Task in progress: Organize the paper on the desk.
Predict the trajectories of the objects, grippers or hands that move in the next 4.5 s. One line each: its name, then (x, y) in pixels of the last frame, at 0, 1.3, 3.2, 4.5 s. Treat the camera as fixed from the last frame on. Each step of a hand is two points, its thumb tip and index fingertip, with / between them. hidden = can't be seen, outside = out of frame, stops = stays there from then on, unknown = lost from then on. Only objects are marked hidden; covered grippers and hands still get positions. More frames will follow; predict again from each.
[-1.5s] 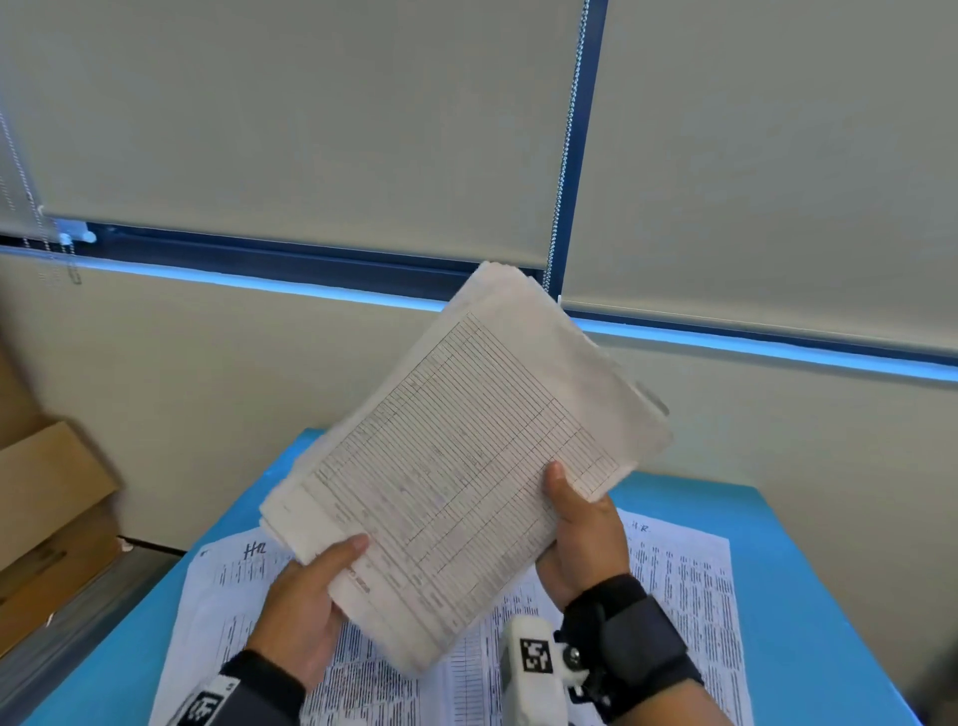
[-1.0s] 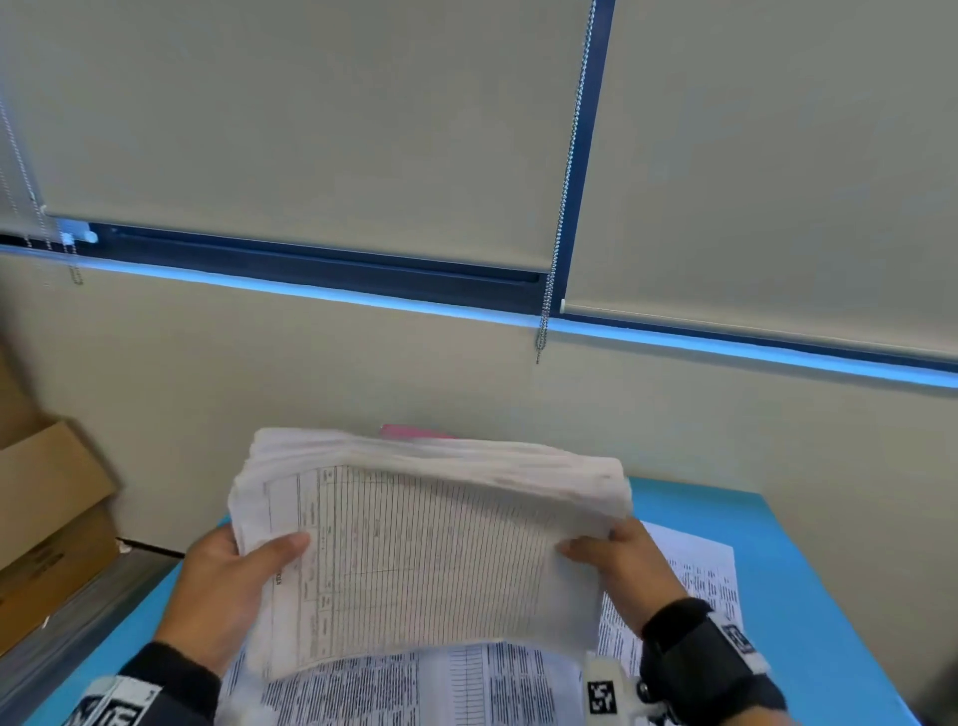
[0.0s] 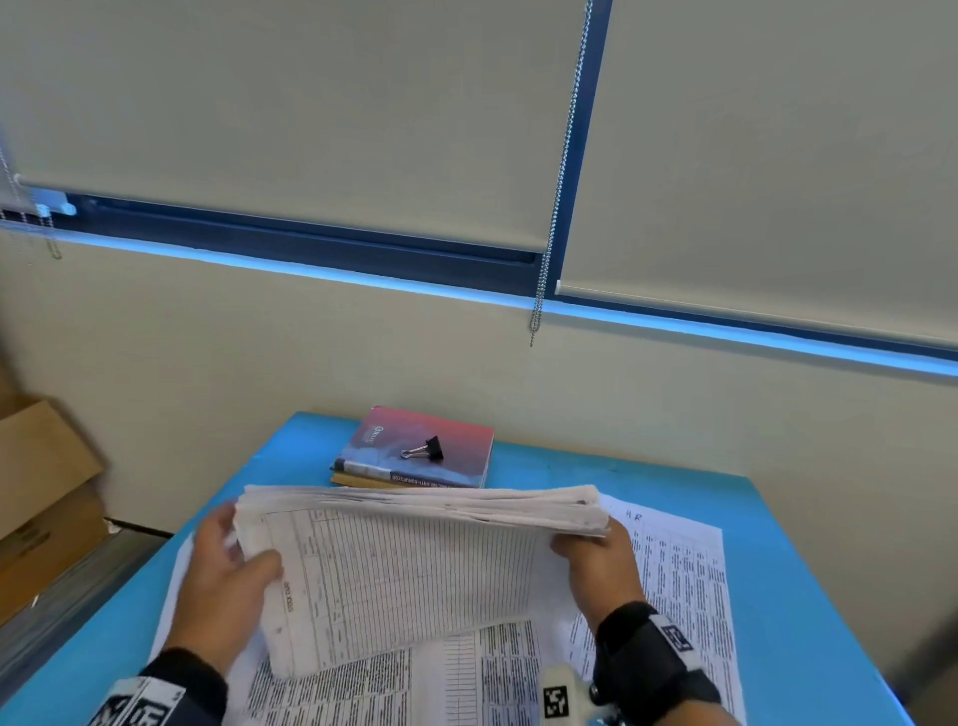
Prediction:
thick stack of printed papers: (416, 572) (428, 525) (304, 512) (235, 551)
printed sheets marked H.R.: (674, 599) (674, 599) (686, 572) (488, 598)
left hand: (274, 564)/(259, 509) (368, 551)/(375, 543) (395, 528)/(400, 530) (215, 595)/(247, 587)
right hand: (555, 549)/(539, 524) (488, 539)/(477, 528) (724, 493)/(708, 500) (505, 573)/(506, 558)

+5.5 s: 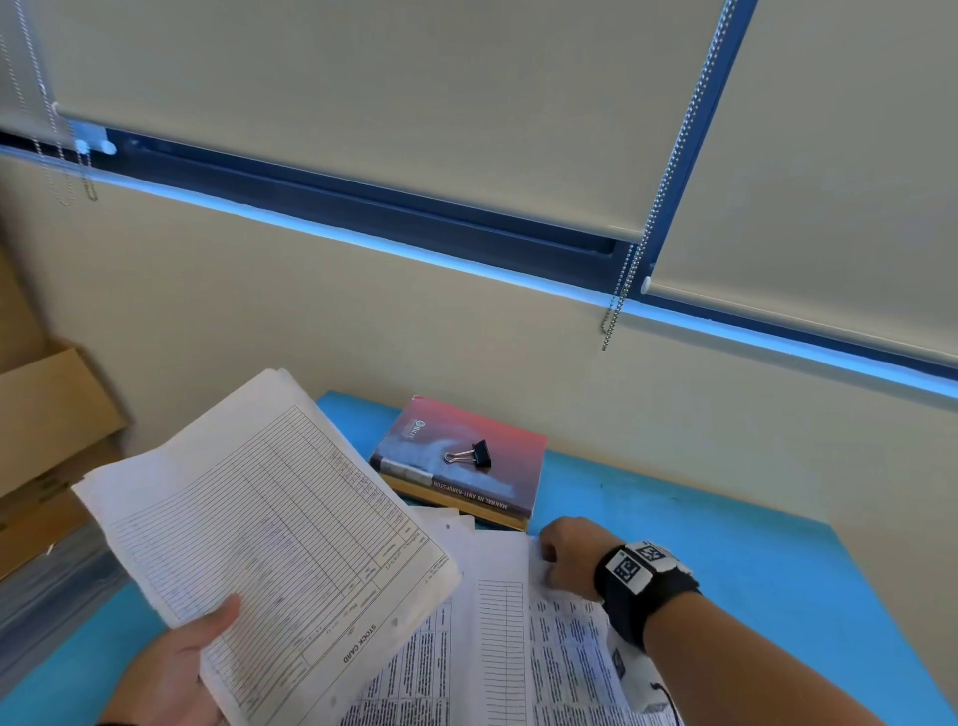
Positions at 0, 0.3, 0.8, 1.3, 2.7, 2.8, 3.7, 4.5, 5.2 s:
thick stack of printed papers: (269, 546) (265, 548) (271, 550) (323, 501) (530, 347) (525, 353) (480, 574) (467, 558) (608, 541)
printed sheets marked H.R.: (576, 651) (652, 655) (650, 659) (844, 659) (612, 621) (601, 629) (479, 593) (466, 571) (608, 541)
printed sheets marked I.T.: hidden (557, 631) (555, 633) (629, 614) (483, 506) (476, 510) hidden hidden hidden
left hand: (243, 605)/(267, 586) (238, 605)/(252, 588) (234, 607)/(247, 599) (286, 537)/(298, 518) (496, 603)/(492, 564) (483, 598)/(482, 572) (404, 543)/(395, 503) (402, 555)/(402, 543) (422, 601)/(418, 588)
right hand: (562, 573)/(562, 569) (644, 595)/(656, 585) (626, 584)/(622, 542) (764, 494)/(762, 490) (616, 424)/(651, 419) (604, 435)/(657, 433) (559, 541)/(559, 515) (522, 582)/(514, 584) (668, 564)/(655, 561)

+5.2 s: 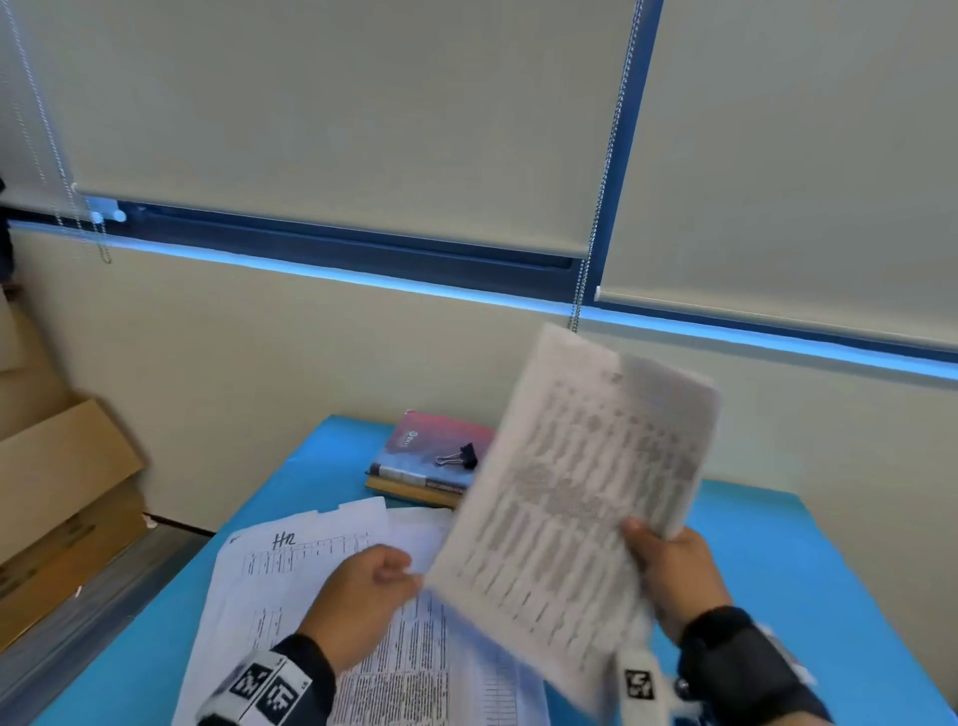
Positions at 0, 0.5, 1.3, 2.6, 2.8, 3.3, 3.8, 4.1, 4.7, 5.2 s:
thick stack of printed papers: (573, 512) (612, 544) (666, 587) (667, 585) (668, 584) (700, 527) (643, 493) (613, 525) (518, 562) (491, 520)
printed sheets marked H.R.: (573, 512) (612, 544) (666, 587) (667, 585) (668, 584) (700, 527) hidden hidden hidden hidden
printed sheets marked ADMIN: (401, 659) (401, 659) (420, 638) (355, 636) (353, 634) (405, 632) (538, 661) (509, 696) (556, 677) (478, 582)
printed sheet with bold HR heading: (257, 599) (257, 599) (257, 599) (245, 677) (247, 681) (262, 683) hidden hidden (330, 722) hidden
left hand: (418, 575)/(415, 566) (401, 590)/(394, 528) (404, 529)/(411, 542) (353, 551)/(349, 545) (356, 540)/(351, 534) (398, 475)/(384, 483) (528, 387)/(525, 381) (492, 394)/(471, 408) (375, 526)/(377, 465) (402, 497)/(395, 466)

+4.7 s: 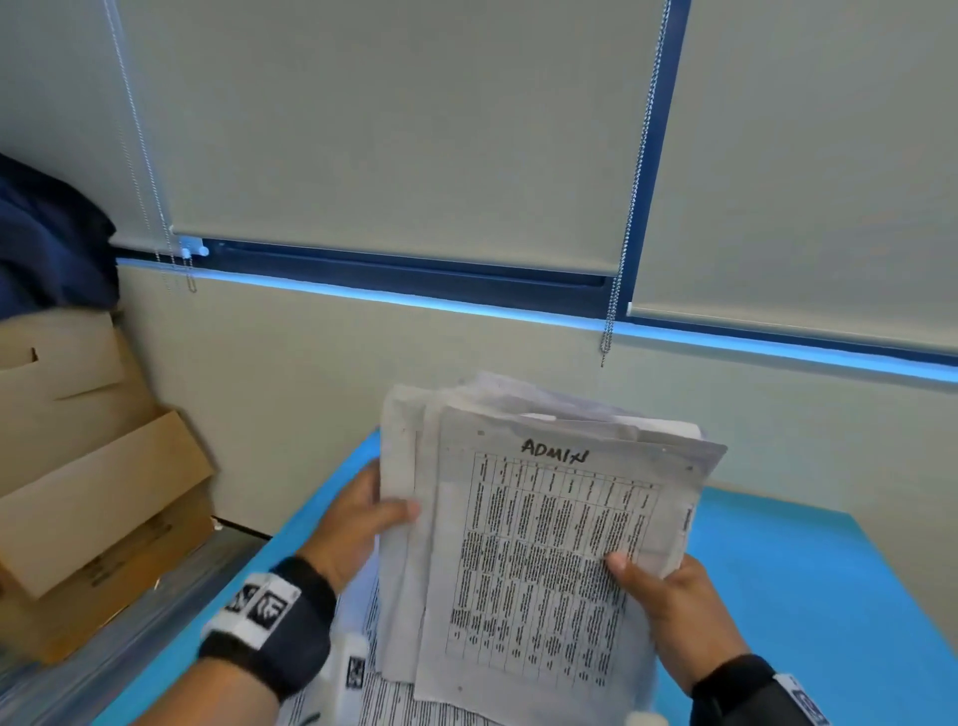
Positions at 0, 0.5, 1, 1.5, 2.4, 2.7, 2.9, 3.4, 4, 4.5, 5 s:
thick stack of printed papers: (546, 551) (523, 515) (572, 466) (504, 506) (517, 577) (509, 581) (506, 579) (523, 575) (518, 511) (558, 508) (522, 525)
printed sheets marked ADMIN: (546, 566) (523, 526) (573, 488) (509, 516) (522, 588) (517, 592) (512, 591) (527, 585) (526, 511) (558, 508) (522, 532)
left hand: (421, 512)/(422, 462) (444, 492)/(438, 465) (426, 499)/(380, 469) (388, 513)/(392, 486) (392, 567)/(401, 528) (396, 565)/(400, 525) (395, 566)/(403, 534) (407, 557)/(419, 523) (432, 515)/(434, 497) (434, 545)/(438, 529) (457, 524)/(457, 493)
right hand: (607, 556)/(592, 538) (588, 520)/(583, 489) (629, 482)/(630, 460) (661, 548)/(659, 516) (670, 530)/(669, 497) (674, 505)/(669, 499) (660, 501)/(665, 494) (738, 484)/(684, 512) (643, 539)/(620, 552) (623, 505)/(619, 479) (578, 519)/(573, 491)

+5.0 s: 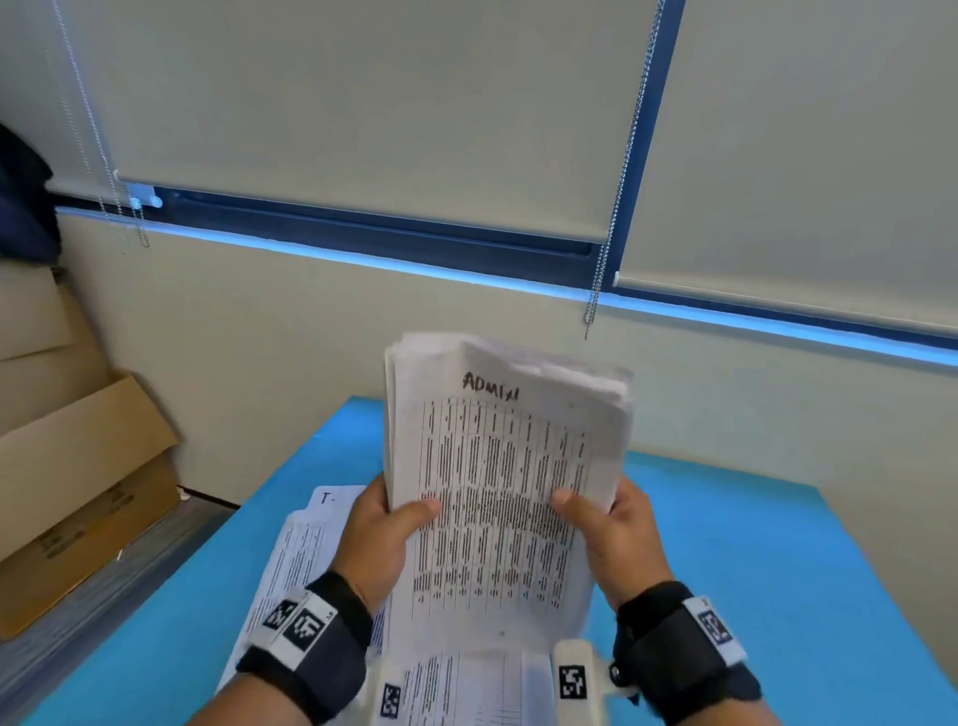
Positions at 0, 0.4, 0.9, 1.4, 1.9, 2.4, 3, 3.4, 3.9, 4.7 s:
thick stack of printed papers: (501, 501) (526, 518) (655, 576) (649, 573) (649, 574) (649, 574) (646, 576) (647, 573) (662, 504) (581, 480)
printed sheets marked ADMIN: (501, 509) (526, 518) (655, 576) (649, 573) (649, 574) (649, 574) (646, 576) (647, 573) (662, 504) hidden
printed sheets with faint H.R. heading: (427, 689) (427, 689) (427, 689) (428, 566) (460, 563) (469, 563) (473, 570) (469, 559) hidden (438, 552)
left hand: (433, 501)/(433, 468) (443, 502)/(452, 492) (422, 585)/(421, 535) (410, 547)/(412, 477) (433, 522)/(426, 518) (435, 558)/(426, 558) (441, 557)/(443, 519) (428, 542)/(419, 527) (425, 470)/(414, 465) (476, 385)/(464, 393)
right hand: (560, 496)/(556, 468) (587, 504)/(575, 503) (693, 598)/(703, 614) (689, 591)/(697, 608) (690, 592)/(695, 602) (686, 589)/(695, 602) (688, 589)/(694, 600) (690, 589)/(696, 600) (699, 513)/(691, 524) (561, 509)/(541, 494)

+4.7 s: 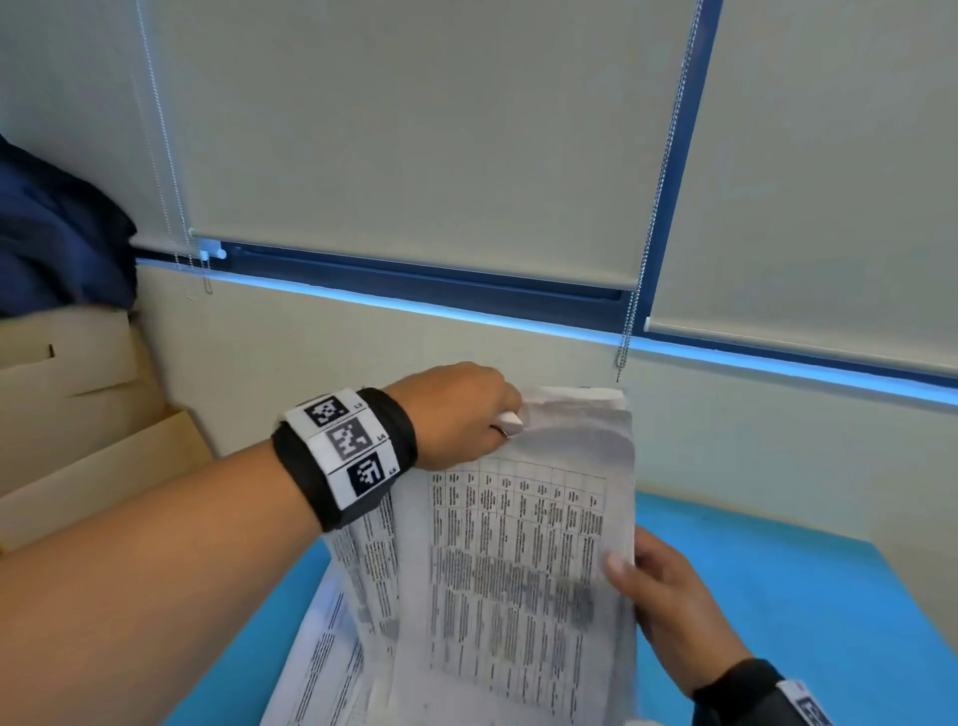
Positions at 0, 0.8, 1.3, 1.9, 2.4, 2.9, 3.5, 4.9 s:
thick stack of printed papers: (617, 524) (530, 543) (545, 531) (568, 497) (512, 579) (527, 597) (516, 613) (551, 510)
printed sheets with faint H.R. heading: (512, 569) (533, 563) (539, 556) (557, 509) (498, 585) (512, 607) (509, 625) (552, 517)
left hand: (514, 428)/(502, 435) (456, 519)/(455, 493) (453, 469)/(459, 446) (449, 570)/(437, 533) (381, 544)/(388, 525) (397, 570)/(396, 540) (408, 582)/(409, 553) (479, 485)/(482, 475)
right hand: (598, 553)/(576, 537) (575, 552)/(572, 528) (597, 521)/(587, 502) (627, 522)/(612, 497) (645, 603)/(636, 569) (685, 585)/(682, 550) (649, 624)/(618, 565) (590, 503)/(596, 482)

